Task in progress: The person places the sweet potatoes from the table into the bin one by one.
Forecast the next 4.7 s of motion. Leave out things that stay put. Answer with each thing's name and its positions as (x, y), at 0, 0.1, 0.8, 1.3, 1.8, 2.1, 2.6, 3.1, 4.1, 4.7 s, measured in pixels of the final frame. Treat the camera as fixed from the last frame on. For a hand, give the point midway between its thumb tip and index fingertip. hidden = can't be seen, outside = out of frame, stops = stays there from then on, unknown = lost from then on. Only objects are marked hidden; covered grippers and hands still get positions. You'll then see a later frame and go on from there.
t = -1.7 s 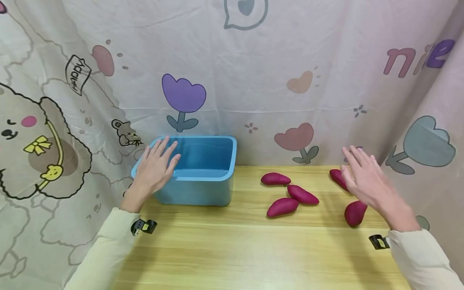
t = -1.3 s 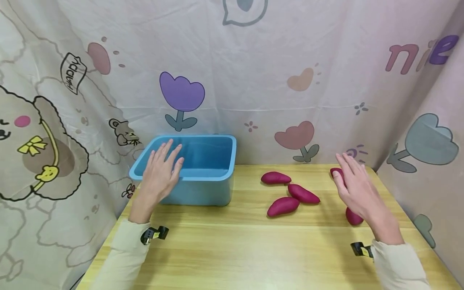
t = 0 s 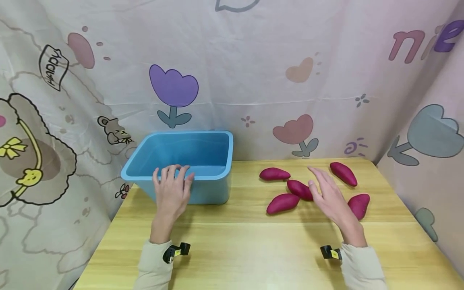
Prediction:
magenta sweet potato: (283, 203) (283, 203) (283, 203) (280, 203) (279, 202) (279, 201) (282, 193) (288, 187) (290, 184) (284, 180)
left hand: (186, 172) (186, 175) (179, 180) stops
right hand: (306, 175) (302, 177) (278, 199) (277, 205) (277, 204) (276, 202) (279, 194) (286, 188) (288, 185) (282, 181)

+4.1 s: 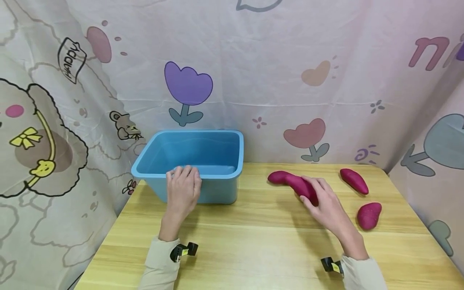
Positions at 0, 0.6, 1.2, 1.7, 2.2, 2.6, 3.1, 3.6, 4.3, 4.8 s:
magenta sweet potato: (302, 188) (296, 184) (290, 175) (283, 170) (276, 167) (272, 166) (261, 161) (248, 154) (231, 151) (224, 154)
right hand: (300, 189) (294, 184) (288, 176) (281, 171) (273, 167) (268, 166) (257, 161) (244, 157) (228, 154) (222, 157)

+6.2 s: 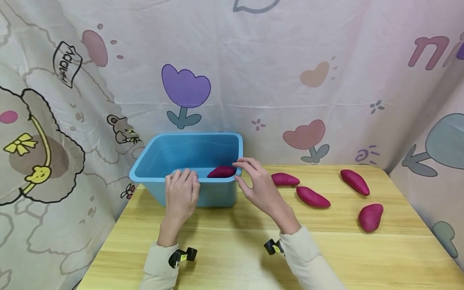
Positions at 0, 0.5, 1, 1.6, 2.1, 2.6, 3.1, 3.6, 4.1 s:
right hand: (229, 173) (248, 182) (263, 184) (280, 180) (289, 181) (294, 184) (299, 188) (301, 194) (302, 195)

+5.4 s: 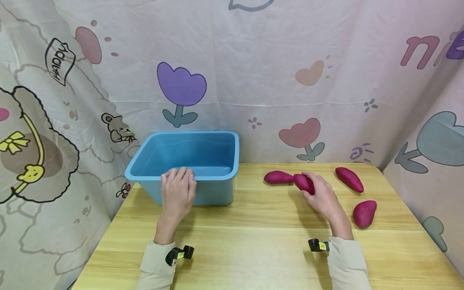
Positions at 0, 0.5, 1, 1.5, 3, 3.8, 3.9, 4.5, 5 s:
magenta sweet potato: (307, 184) (306, 181) (303, 178) (298, 175) (282, 171) (272, 168) (271, 167) (258, 161) (249, 157)
right hand: (300, 183) (300, 181) (296, 176) (292, 174) (275, 170) (265, 166) (264, 165) (252, 161) (242, 159)

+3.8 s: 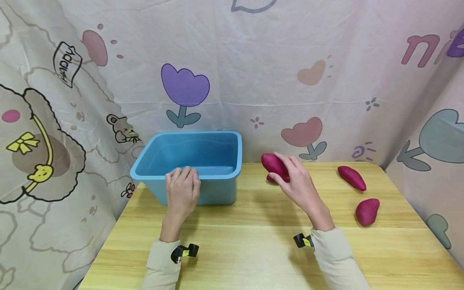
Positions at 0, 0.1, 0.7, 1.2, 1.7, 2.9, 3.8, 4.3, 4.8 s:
magenta sweet potato: (276, 166) (274, 165) (262, 159) (253, 155) (240, 155) (217, 160) (209, 167) stops
right hand: (268, 165) (267, 164) (256, 159) (245, 158) (233, 157) (212, 163) (213, 167) (231, 172) (253, 166)

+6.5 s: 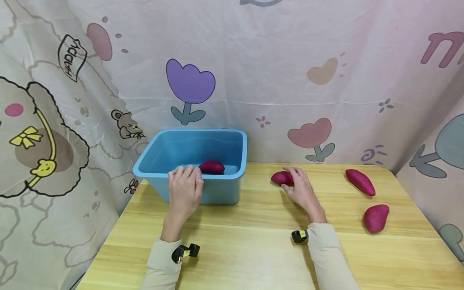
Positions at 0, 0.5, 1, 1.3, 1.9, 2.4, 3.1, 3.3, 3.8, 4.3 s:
magenta sweet potato: (286, 178) (285, 178) (285, 179) (285, 179) (288, 176) (290, 173) (290, 169) (290, 168) (290, 166) (289, 164)
right hand: (280, 177) (279, 178) (281, 179) (282, 179) (286, 177) (288, 173) (289, 169) (289, 168) stops

